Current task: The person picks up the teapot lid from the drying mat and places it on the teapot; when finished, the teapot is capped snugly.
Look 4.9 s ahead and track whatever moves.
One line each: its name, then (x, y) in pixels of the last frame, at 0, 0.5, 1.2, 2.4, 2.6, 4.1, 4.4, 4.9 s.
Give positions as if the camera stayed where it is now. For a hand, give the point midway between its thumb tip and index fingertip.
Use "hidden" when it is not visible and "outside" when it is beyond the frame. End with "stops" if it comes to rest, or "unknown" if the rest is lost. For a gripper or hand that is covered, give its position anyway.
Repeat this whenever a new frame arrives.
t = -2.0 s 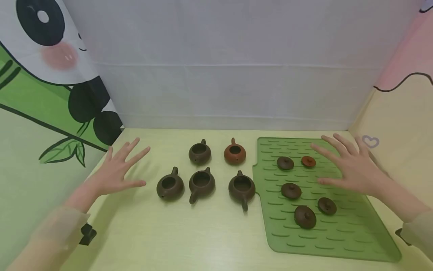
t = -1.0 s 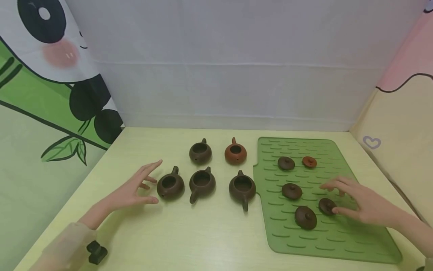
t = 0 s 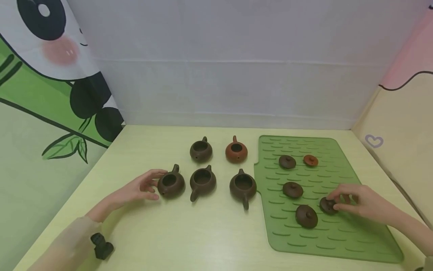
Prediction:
small dark brown teapot lid: (329, 205) (329, 206) (305, 182) (205, 164) (192, 164) (171, 182) stops
right hand: (324, 204) (324, 204) (300, 180) (203, 162) (189, 163) (165, 177) stops

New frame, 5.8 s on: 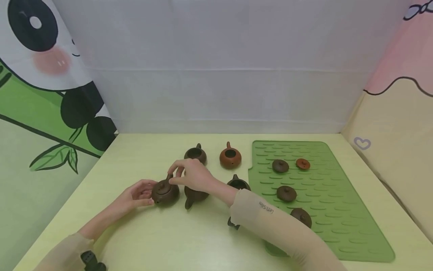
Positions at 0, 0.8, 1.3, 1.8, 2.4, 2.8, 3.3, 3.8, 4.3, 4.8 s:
large domed brown teapot lid: (302, 217) (302, 217) (302, 217) (302, 217) (302, 217) (302, 217) (302, 217) (300, 220) (300, 219) (283, 202)
left hand: (151, 191) (150, 191) (149, 179) (174, 183) (182, 183) (184, 185) stops
right hand: (164, 177) (209, 158) (243, 162) (267, 169) (284, 190) (294, 200) (297, 213) (297, 216) (295, 215) (277, 199)

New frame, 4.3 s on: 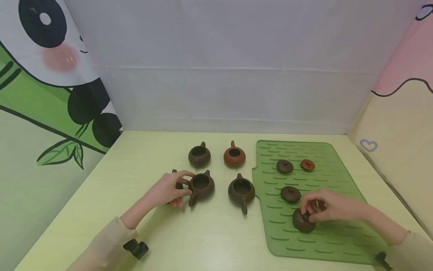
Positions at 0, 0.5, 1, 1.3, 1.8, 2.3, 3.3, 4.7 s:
large domed brown teapot lid: (304, 220) (287, 203) (258, 180) (238, 173) (212, 168) (202, 177) (200, 183) (200, 182)
left hand: (188, 184) (188, 184) (188, 184) (188, 184) (188, 184) (188, 183) (187, 183) (195, 169)
right hand: (299, 216) (281, 199) (254, 177) (234, 170) (209, 166) (198, 173) (195, 179) (241, 162)

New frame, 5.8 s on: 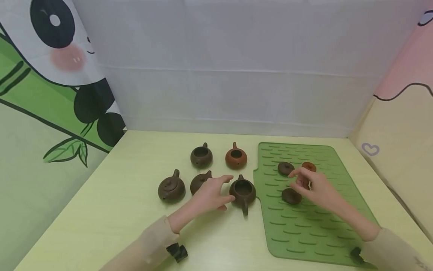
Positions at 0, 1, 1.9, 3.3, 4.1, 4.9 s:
medium dark brown teapot lid: (292, 196) (291, 196) (266, 179) (244, 187) stops
left hand: (228, 186) (230, 188) (229, 189) (230, 189) (229, 189) (198, 148)
right hand: (283, 182) (287, 193) (263, 177) (240, 185) stops

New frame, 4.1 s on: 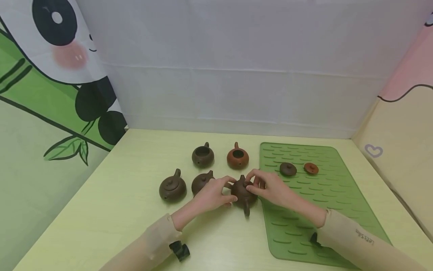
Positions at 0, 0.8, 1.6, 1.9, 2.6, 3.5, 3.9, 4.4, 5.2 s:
small dark brown teapot lid: (288, 169) (288, 169) (288, 169) (288, 169) (288, 169) (288, 168) (288, 169) (282, 161) (240, 138)
left hand: (230, 189) (199, 148) (193, 152) stops
right hand: (240, 186) (240, 185) (240, 186) (242, 185) (277, 161) (284, 166) (283, 166) (277, 158) (236, 135)

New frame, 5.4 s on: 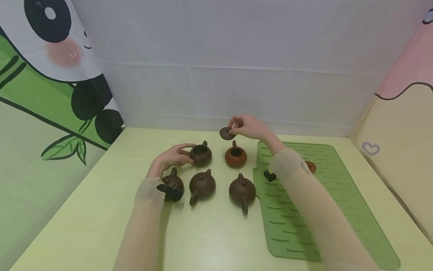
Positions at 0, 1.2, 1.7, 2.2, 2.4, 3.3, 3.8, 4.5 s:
small dark brown teapot lid: (227, 133) (200, 149) stops
left hand: (189, 153) (187, 154) (189, 154) (189, 154) (188, 154) (188, 154) (188, 154) (184, 131)
right hand: (223, 131) (195, 145) (196, 147) (201, 142) (213, 133) (287, 127) (302, 147) (305, 159)

